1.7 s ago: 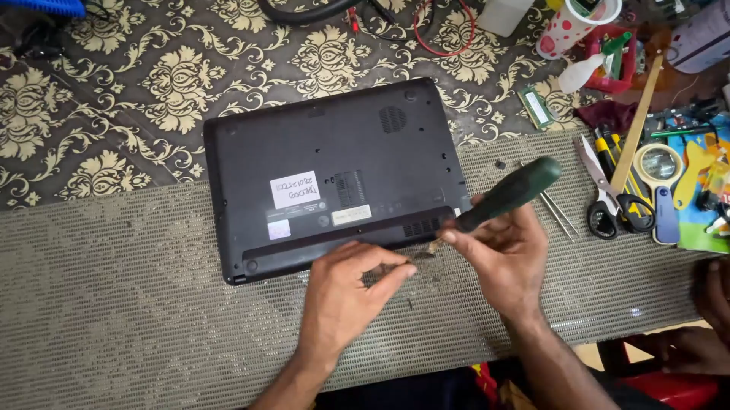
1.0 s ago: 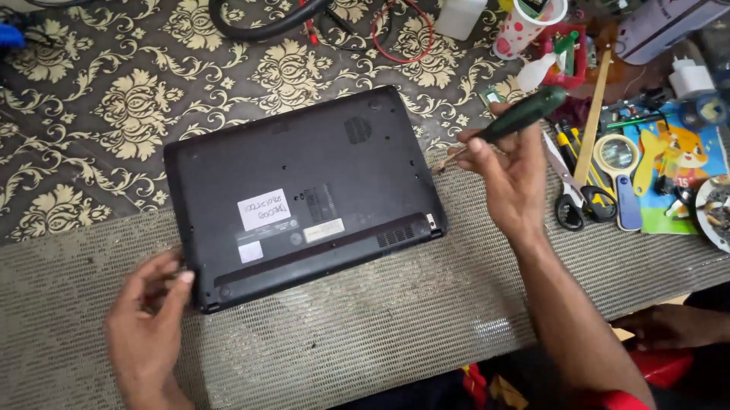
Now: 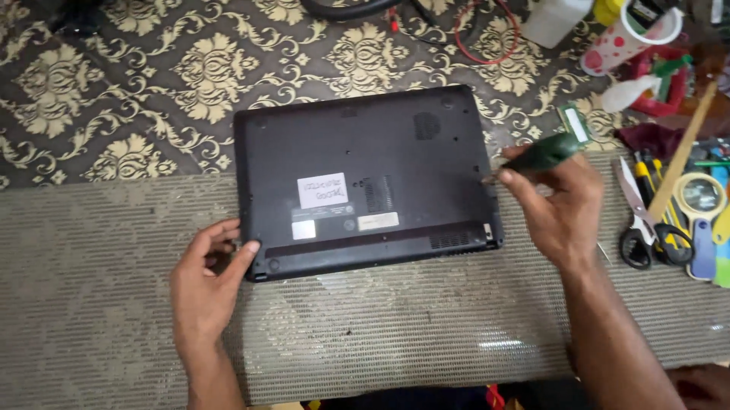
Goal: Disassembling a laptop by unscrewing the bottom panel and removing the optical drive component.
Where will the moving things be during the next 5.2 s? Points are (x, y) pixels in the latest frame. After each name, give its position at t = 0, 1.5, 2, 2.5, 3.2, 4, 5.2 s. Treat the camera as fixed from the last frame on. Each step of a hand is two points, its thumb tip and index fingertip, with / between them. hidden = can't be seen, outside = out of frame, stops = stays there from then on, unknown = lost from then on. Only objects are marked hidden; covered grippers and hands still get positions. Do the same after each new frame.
green-handled screwdriver: (532, 158) (370, 151) (366, 151) (363, 152) (357, 155) (360, 146) (397, 99)
left hand: (253, 248)/(236, 223) (247, 251)/(236, 226) (247, 248)/(234, 225) (247, 248)/(234, 225) (246, 248)/(234, 223) (246, 246)/(233, 223) (344, 181)/(348, 173)
right hand: (500, 172)/(510, 157) (358, 170)/(373, 118) (331, 170)/(321, 151) (342, 188)/(342, 111) (352, 181)/(335, 145) (343, 181)/(337, 152) (371, 146)/(373, 99)

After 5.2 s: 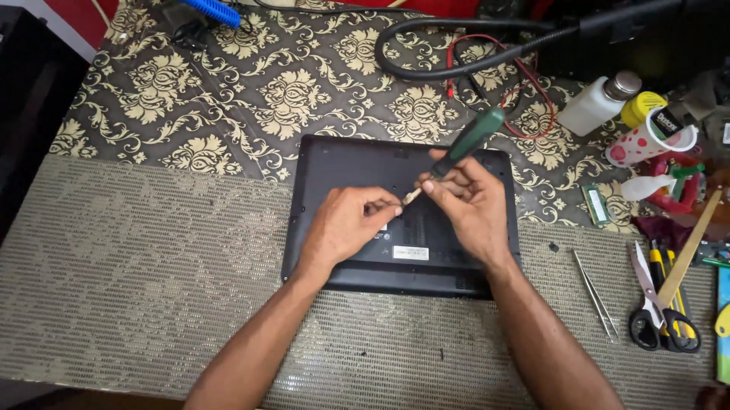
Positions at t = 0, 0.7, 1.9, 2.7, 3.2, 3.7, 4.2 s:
green-handled screwdriver: (455, 154) (431, 156) (417, 160) (417, 159) (417, 159) (415, 155) (422, 158)
left hand: (395, 212)/(398, 206) (378, 202)/(381, 197) (331, 182)/(337, 175) (332, 183)/(339, 176) stops
right hand: (424, 187)/(434, 150) (401, 187)/(413, 153) (388, 178)/(403, 161) (393, 179)/(394, 168) (394, 181)/(393, 159) (395, 180)/(392, 155) (397, 182)/(401, 160)

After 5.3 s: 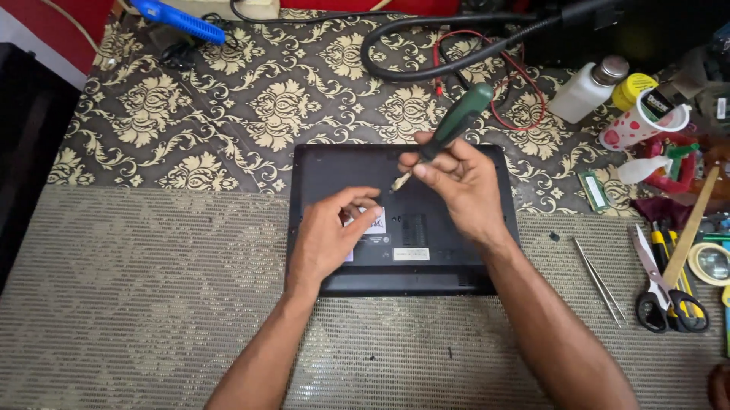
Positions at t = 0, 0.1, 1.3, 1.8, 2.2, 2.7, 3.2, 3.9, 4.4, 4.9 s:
green-handled screwdriver: (445, 133) (443, 135) (561, 153) (525, 167) (583, 141) (566, 137) (539, 136) (530, 138) (538, 132) (549, 136)
left hand: (374, 213)/(378, 193) (381, 215)/(384, 199) (293, 190)/(285, 177) stops
right hand: (414, 171)/(417, 134) (411, 175)/(413, 139) (536, 167)/(551, 139) (497, 181)/(528, 163) (545, 151)/(574, 130) (526, 149)/(643, 101) (545, 109)/(552, 101) (500, 161)/(505, 147) (512, 156)/(523, 122) (508, 158)/(525, 128)

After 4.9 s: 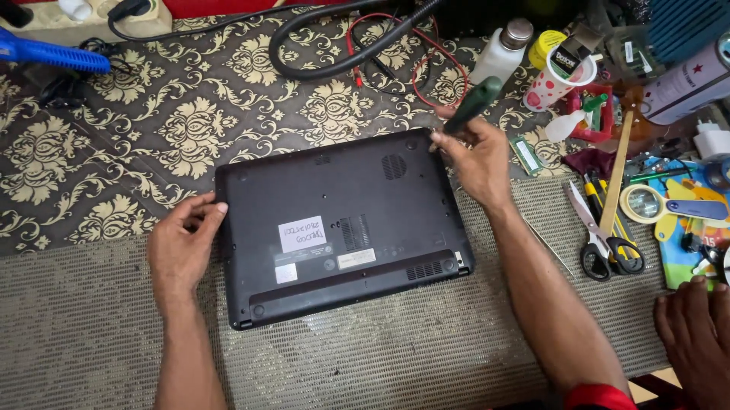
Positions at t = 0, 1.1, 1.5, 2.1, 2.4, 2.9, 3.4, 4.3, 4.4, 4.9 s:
green-handled screwdriver: (467, 112) (469, 96) (417, 137) (370, 172) (394, 150) (491, 72) (451, 76) (449, 81) (444, 89) (448, 80)
left hand: (222, 214)/(210, 201) (342, 249)/(349, 234) (353, 247)/(347, 226) (344, 248)/(340, 243) (296, 233)/(300, 215) (223, 213)/(209, 194) stops
right hand: (433, 140)/(443, 107) (436, 132)/(451, 99) (389, 179)/(395, 141) (356, 221)/(349, 175) (380, 182)/(375, 148) (468, 90)/(545, 31) (431, 83)/(472, 43) (468, 48)/outside (442, 54)/(444, 30) (465, 44)/(463, 9)

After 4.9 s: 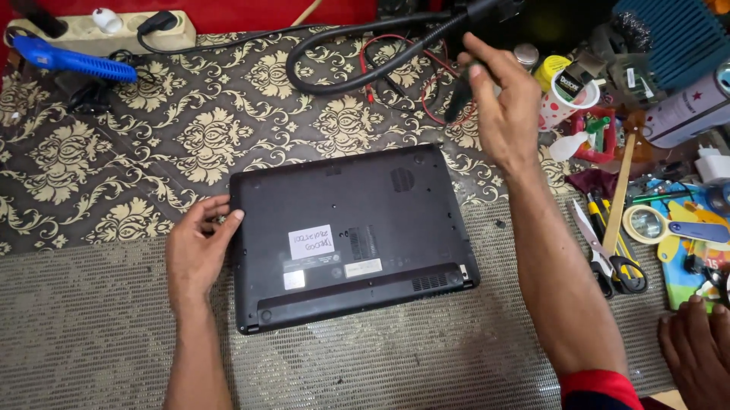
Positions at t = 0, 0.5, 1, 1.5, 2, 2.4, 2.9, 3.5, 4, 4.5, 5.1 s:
green-handled screwdriver: (459, 99) (465, 94) (455, 95) (465, 95) (460, 93) (465, 103) (459, 96) (457, 97) (421, 122) (375, 162) (387, 147)
left hand: (237, 218)/(225, 200) (238, 217)/(224, 199) (240, 215)/(224, 199) (240, 216)/(225, 200) (240, 213)/(225, 197) (240, 216)/(225, 200) (238, 215)/(224, 199) (244, 213)/(231, 193) (329, 238)/(325, 218) (323, 239)/(319, 237) (276, 218)/(273, 209)
right hand: (476, 66)/(474, 35) (442, 104)/(448, 82) (439, 130)/(439, 100) (440, 129)/(444, 90) (433, 131)/(451, 104) (429, 131)/(441, 106) (437, 128)/(446, 98) (439, 127)/(448, 99) (390, 154)/(407, 118) (349, 196)/(360, 159) (370, 160)/(378, 127)

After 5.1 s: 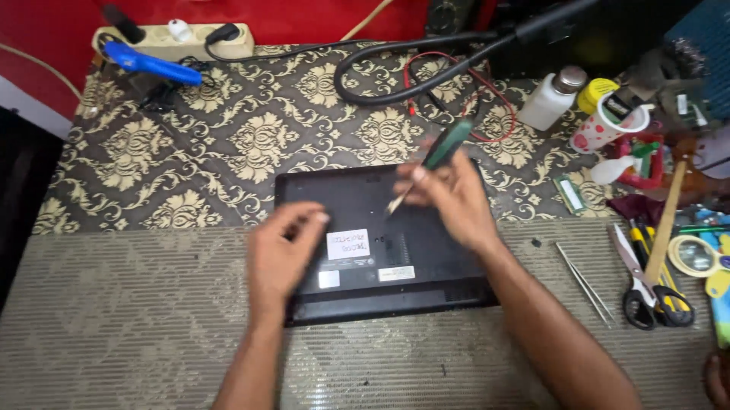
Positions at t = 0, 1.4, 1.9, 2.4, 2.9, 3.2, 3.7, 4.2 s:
green-handled screwdriver: (433, 159) (401, 137) (406, 132) (408, 129) (403, 124) (410, 120) (417, 123) (416, 128)
left hand: (322, 218)/(319, 210) (280, 213)/(269, 195) stops
right hand: (417, 170)/(425, 139) (401, 118)/(415, 115) (413, 111)/(396, 88) (417, 106)/(409, 78) (384, 159)/(390, 134) (398, 153)/(395, 130) (390, 157)/(395, 130) (388, 159)/(393, 136)

